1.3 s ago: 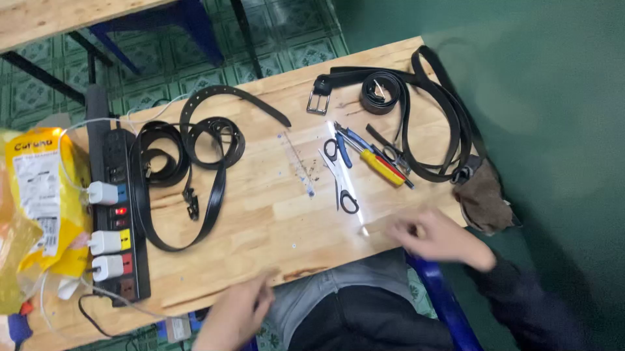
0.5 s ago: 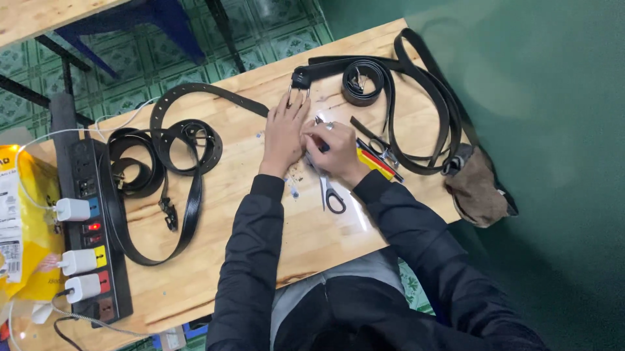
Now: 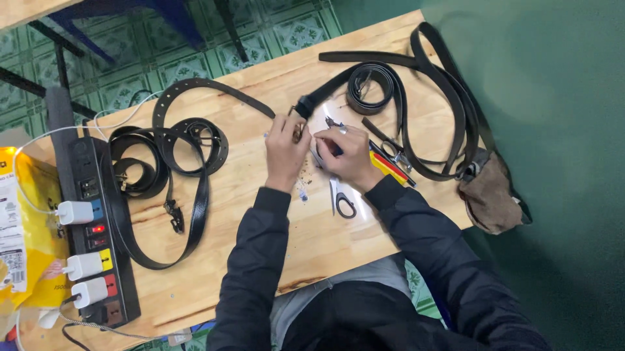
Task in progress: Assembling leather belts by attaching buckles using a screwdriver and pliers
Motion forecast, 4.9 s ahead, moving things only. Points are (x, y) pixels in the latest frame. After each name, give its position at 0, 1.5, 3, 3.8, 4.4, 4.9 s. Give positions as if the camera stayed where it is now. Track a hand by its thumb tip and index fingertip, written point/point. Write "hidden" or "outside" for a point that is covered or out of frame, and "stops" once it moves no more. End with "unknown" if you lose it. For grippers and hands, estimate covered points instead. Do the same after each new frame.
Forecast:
long black leather belt with silver pin buckle: (401, 107) (388, 126) (376, 104) stops
yellow and red screwdriver: (378, 164) (356, 168) (334, 128) (333, 134) (330, 129) (326, 131)
left hand: (305, 126)/(305, 121) (282, 154)/(275, 152) (275, 237)/(266, 224) (219, 319)/(198, 314) (214, 312)/(198, 311) (208, 295)/(180, 290)
right hand: (316, 137)/(314, 139) (369, 189)/(378, 175) (325, 144)/(329, 143) (325, 147)/(331, 147) (323, 145)/(328, 144) (318, 147)/(323, 145)

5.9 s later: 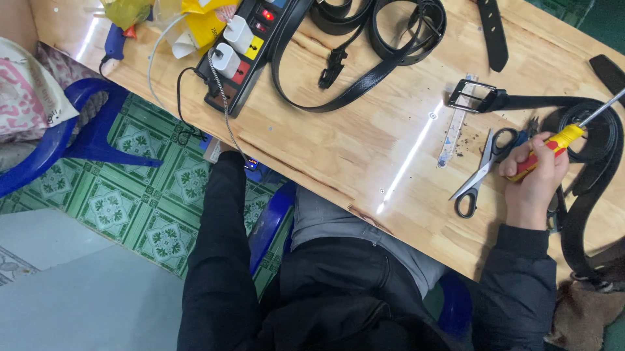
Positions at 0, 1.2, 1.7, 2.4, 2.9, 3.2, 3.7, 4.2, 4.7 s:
long black leather belt with silver pin buckle: (611, 151) (611, 151) (611, 151) (615, 179) (607, 179) (604, 180) (599, 177) (603, 176) (609, 176)
yellow and red screwdriver: (567, 136) (571, 139) (567, 141) (587, 139) (548, 139) (548, 142) (530, 150) (524, 147) (520, 146)
left hand: (263, 187)/(250, 166) (258, 193)/(249, 190) (404, 191)/(412, 187) (476, 112)/(488, 99) (465, 68)/(466, 82) (487, 91)/(463, 76) (476, 83)/(450, 78) (481, 82)/(452, 90) (489, 86)/(460, 105)
right hand: (533, 140)/(540, 143) (535, 143)/(544, 145) (537, 145)/(546, 139) (551, 154)/(595, 137) (531, 152)/(565, 137) (532, 155)/(563, 138) (522, 169)/(543, 147) (516, 163)/(532, 140) (521, 161)/(526, 141)

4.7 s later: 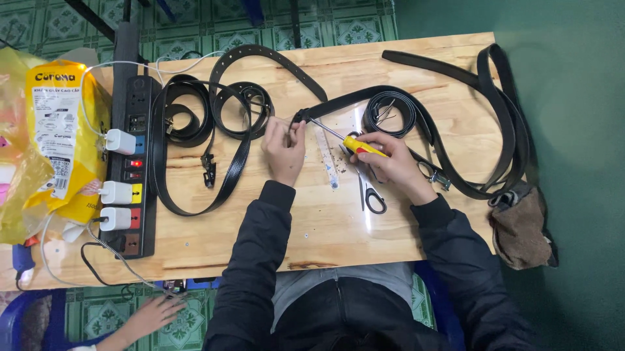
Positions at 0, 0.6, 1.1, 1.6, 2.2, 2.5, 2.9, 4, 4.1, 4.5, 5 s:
long black leather belt with silver pin buckle: (429, 125) (424, 123) (394, 119) (385, 111) (393, 114) (400, 114) (398, 117) (390, 116) (390, 118) (387, 119) (392, 118)
yellow and red screwdriver: (353, 144) (345, 145) (346, 138) (344, 139) (346, 137) (345, 137) (337, 142) (328, 149) (328, 150) (330, 150) (336, 145)
left hand: (302, 120)/(293, 144) (295, 120)/(290, 143) (282, 123)/(281, 121) (295, 126)/(274, 109) (297, 124)/(284, 115) (297, 123)/(286, 109) (288, 123)/(283, 112) (282, 125)/(275, 110) (281, 126)/(275, 110) (281, 127)/(276, 114) (285, 125)/(278, 115)
right hand: (359, 154)/(355, 139) (353, 158)/(345, 144) (367, 144)/(368, 134) (370, 133)/(361, 138) (368, 136)/(363, 140) (365, 140)/(360, 136) (356, 144)/(344, 142) (338, 164)/(333, 144) (339, 164)/(334, 145) (340, 164)/(336, 145) (347, 158)/(346, 141)

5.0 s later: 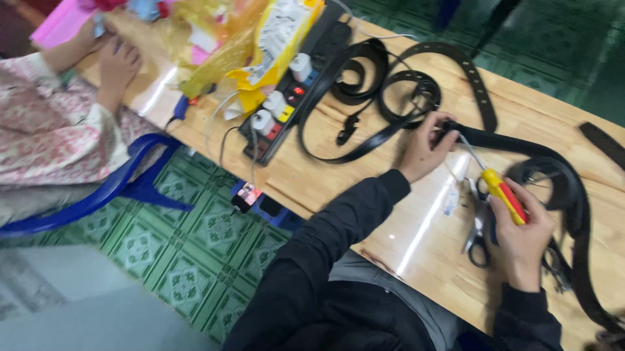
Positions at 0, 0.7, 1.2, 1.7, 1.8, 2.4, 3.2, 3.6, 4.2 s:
long black leather belt with silver pin buckle: (580, 190) (599, 208) (600, 209) (599, 208) (602, 209) (603, 208) (597, 203) (599, 202) (591, 204)
yellow and red screwdriver: (492, 179) (521, 178) (518, 181) (503, 184) (503, 184) (502, 182) (494, 184) stops
left hand: (455, 133)/(455, 121) (464, 138)/(459, 124) (461, 138)/(458, 125) (460, 135)/(459, 122) (462, 136)/(459, 122) (461, 135)/(459, 122) (461, 135)/(469, 127) (461, 133)/(468, 124) (457, 136)/(460, 126)
right hand: (495, 197)/(505, 182) (516, 193)/(539, 179) (518, 194)/(536, 179) (509, 197)/(517, 183) (507, 197)/(515, 183) (506, 197)/(514, 181) (494, 198)/(503, 185) (495, 200)/(496, 187) (509, 202)/(527, 185)

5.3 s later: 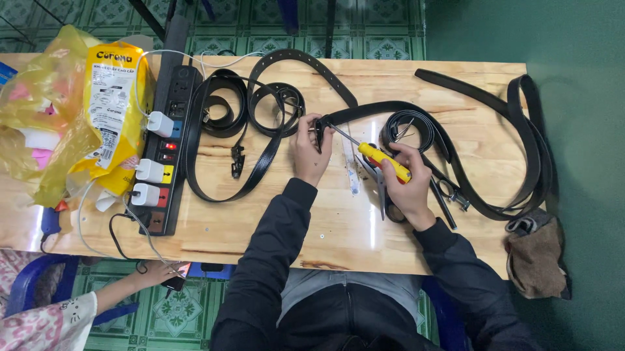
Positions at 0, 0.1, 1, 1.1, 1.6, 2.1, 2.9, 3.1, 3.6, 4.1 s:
right hand: (386, 161)/(391, 145) (377, 166)/(393, 144) (378, 163)/(395, 139) (395, 153)/(390, 147) (379, 164)/(402, 134) (389, 157)/(398, 137) (393, 159)/(391, 145) (378, 167)/(403, 134) (390, 157)/(393, 141) (378, 163)/(399, 136)

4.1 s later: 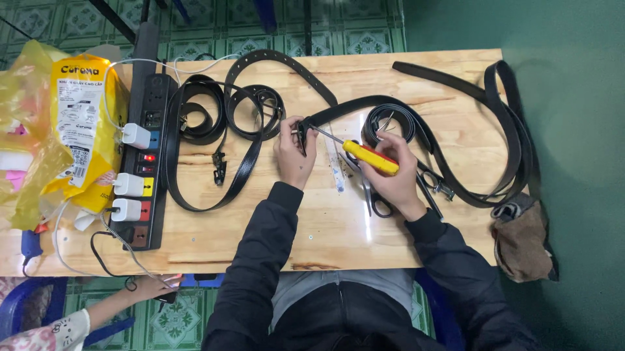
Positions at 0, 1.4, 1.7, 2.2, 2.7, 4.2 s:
long black leather belt with silver pin buckle: (424, 129) (424, 128) (422, 128) (405, 125) (389, 124) (421, 128)
yellow and red screwdriver: (353, 147) (352, 150) (352, 148) (340, 153) (329, 160) (370, 153)
right hand: (359, 161)/(378, 132) (358, 162)/(379, 135) (368, 157)/(382, 135) (364, 151)/(369, 143) (353, 163)/(355, 142) (369, 161)/(373, 145)

